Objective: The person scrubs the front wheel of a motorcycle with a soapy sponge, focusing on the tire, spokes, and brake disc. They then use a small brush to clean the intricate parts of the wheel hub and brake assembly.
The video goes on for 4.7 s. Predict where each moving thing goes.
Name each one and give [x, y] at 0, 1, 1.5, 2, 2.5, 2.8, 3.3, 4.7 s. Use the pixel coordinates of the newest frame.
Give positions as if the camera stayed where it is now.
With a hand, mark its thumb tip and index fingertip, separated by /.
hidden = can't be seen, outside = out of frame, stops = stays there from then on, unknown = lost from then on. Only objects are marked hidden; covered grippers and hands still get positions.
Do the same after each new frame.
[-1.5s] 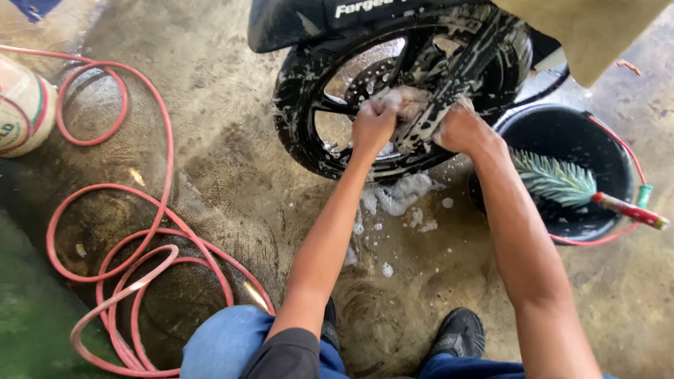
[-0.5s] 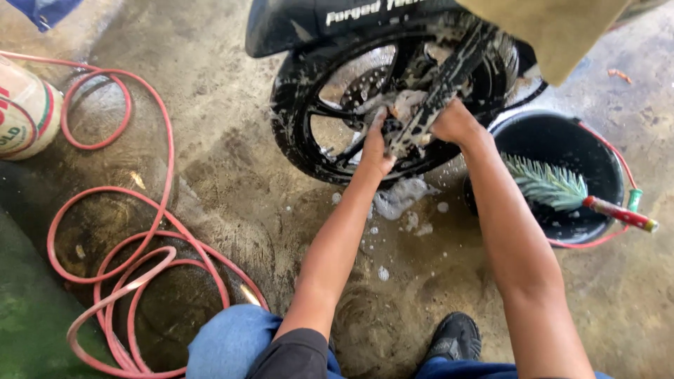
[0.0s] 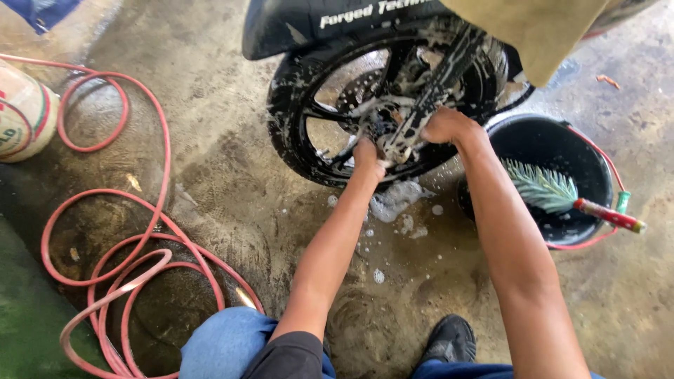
soapy orange sponge: [392, 149] [395, 158] [372, 152] [418, 143] [408, 166] [458, 108] [476, 62] [445, 105]
left hand: [363, 131]/[363, 144] [358, 133]/[371, 131] [354, 130]/[363, 137] [404, 109]/[379, 121] [369, 133]/[373, 143] [406, 113]/[414, 97] [399, 139]/[386, 160] [413, 102]/[411, 96]
right hand: [415, 131]/[433, 119] [430, 121]/[433, 122] [417, 146]/[411, 144] [421, 146]/[427, 126] [415, 165]/[409, 166] [471, 102]/[469, 89] [457, 40]/[496, 18] [491, 92]/[502, 85]

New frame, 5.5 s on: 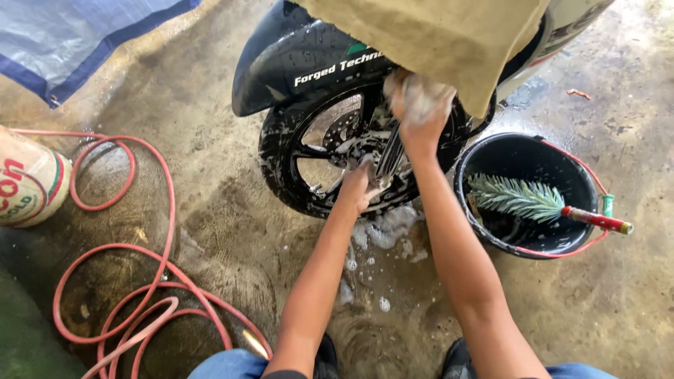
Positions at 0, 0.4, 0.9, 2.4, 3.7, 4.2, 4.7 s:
soapy orange sponge: [415, 95] [398, 126] [382, 157] [406, 129] [378, 101] [386, 96] [367, 119]
left hand: [368, 157]/[369, 160] [368, 163]/[372, 160] [358, 169]/[356, 170] [387, 168]/[377, 156] [310, 129]/[320, 110] [320, 144]/[327, 117] [311, 150]/[320, 126]
right hand: [406, 92]/[422, 90] [410, 105]/[402, 132] [364, 150]/[395, 131] [385, 133]/[403, 110] [394, 88]/[379, 80] [366, 108]/[382, 87] [372, 106]/[378, 104]

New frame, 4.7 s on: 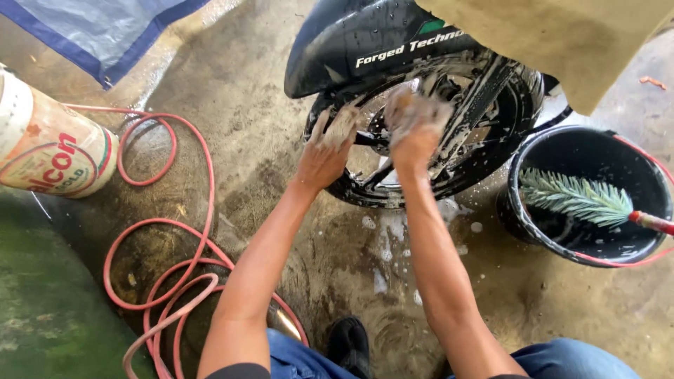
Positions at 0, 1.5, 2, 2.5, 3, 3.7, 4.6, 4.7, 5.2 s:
soapy orange sponge: [413, 112] [398, 131] [396, 126] [404, 108] [401, 121] [405, 131] [410, 133] [414, 134] [409, 129]
left hand: [348, 141]/[360, 117] [383, 135]/[381, 117] [382, 135]/[382, 127] [401, 116]/[392, 94] [394, 136]/[391, 122] [396, 141]/[393, 129] [403, 147]/[399, 133] [404, 146]/[398, 133] [409, 142]/[401, 125]
right hand: [420, 98]/[426, 97] [442, 156]/[449, 123] [447, 153]/[446, 124] [445, 154]/[448, 132] [450, 151]/[449, 132] [447, 151]/[450, 134] [454, 158]/[458, 132] stops

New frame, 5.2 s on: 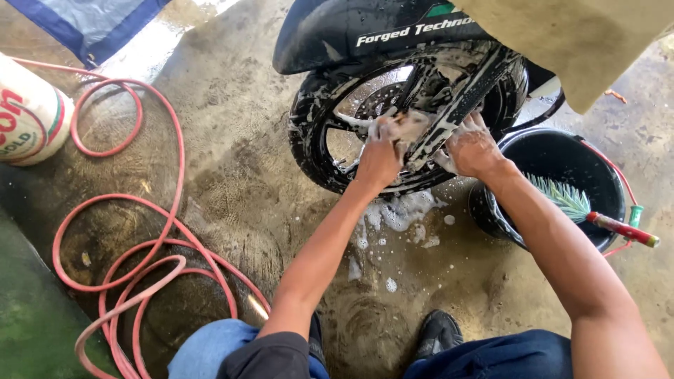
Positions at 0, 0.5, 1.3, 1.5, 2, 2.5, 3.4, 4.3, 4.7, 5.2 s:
soapy orange sponge: [405, 126] [413, 99] [423, 90] [408, 79] [410, 75] [386, 88] [418, 88] [345, 160] [343, 157] [341, 149]
left hand: [405, 139]/[397, 121] [407, 128]/[416, 107] [337, 111]/[328, 98] [316, 133]/[288, 110] [319, 140]/[289, 113] [310, 130]/[298, 106] [321, 114]/[315, 76] [298, 136]/[320, 105] [290, 139]/[323, 107] [307, 138]/[322, 109]
right hand: [442, 158]/[448, 131] [438, 156]/[447, 149] [435, 95]/[433, 97] [400, 77]/[417, 74] [400, 78]/[424, 72] [386, 86]/[416, 77] [402, 86]/[425, 81] [335, 172]/[336, 158] [331, 158]/[336, 145] [330, 153]/[334, 133]

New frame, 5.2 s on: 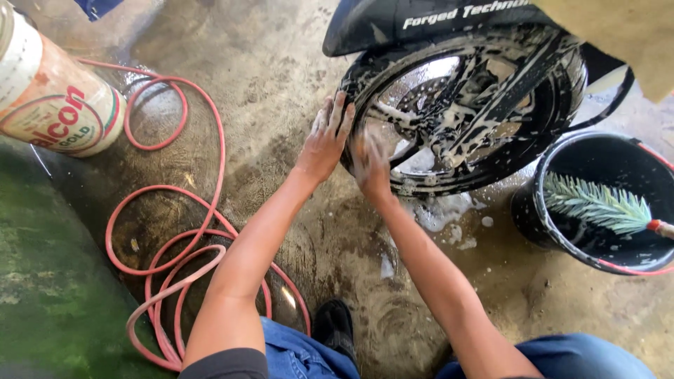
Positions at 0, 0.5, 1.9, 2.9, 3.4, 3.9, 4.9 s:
soapy orange sponge: [369, 144] [401, 110] [404, 92] [379, 163] [385, 163] [395, 140] [421, 149]
left hand: [335, 132]/[352, 102] [332, 137]/[353, 102] [334, 144]/[353, 105] [336, 141]/[357, 113] [336, 154]/[356, 123] [336, 153]/[359, 133] [351, 162]/[366, 142]
right hand: [357, 147]/[363, 128] [384, 127]/[390, 109] [399, 87]/[408, 83] [372, 175]/[366, 161] [378, 171]/[374, 158] [390, 145]/[392, 131] [406, 156]/[412, 143]

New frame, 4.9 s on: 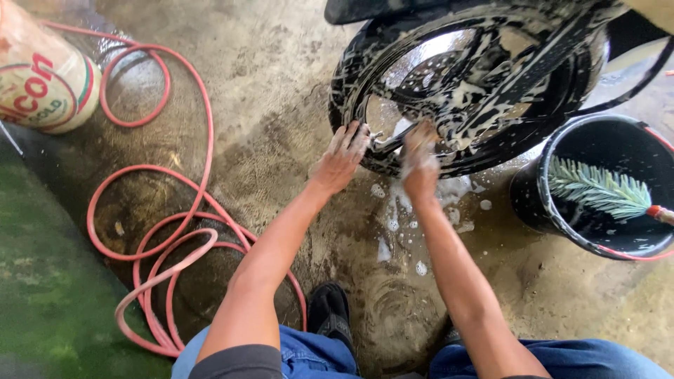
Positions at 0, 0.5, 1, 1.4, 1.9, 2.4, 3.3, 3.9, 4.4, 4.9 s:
soapy orange sponge: [421, 138] [368, 117] [368, 116] [409, 165] [374, 120] [482, 35] [461, 34] [414, 44] [383, 166] [395, 164]
left hand: [347, 151]/[364, 130] [345, 99]/[321, 82] [342, 142]/[334, 141] [343, 144]/[340, 141] [345, 103]/[338, 100] [369, 37]/[366, 28] [329, 66]/[344, 40] [326, 75]/[334, 68] [332, 120]/[329, 95] [344, 125]/[322, 105]
right hand: [405, 145]/[412, 132] [383, 107]/[380, 95] [377, 113]/[359, 110] [408, 175]/[403, 169] [366, 129]/[362, 123] [482, 37]/[486, 24] [428, 52]/[467, 19] [400, 64]/[427, 35] [369, 167]/[372, 155] [383, 174]/[390, 166]

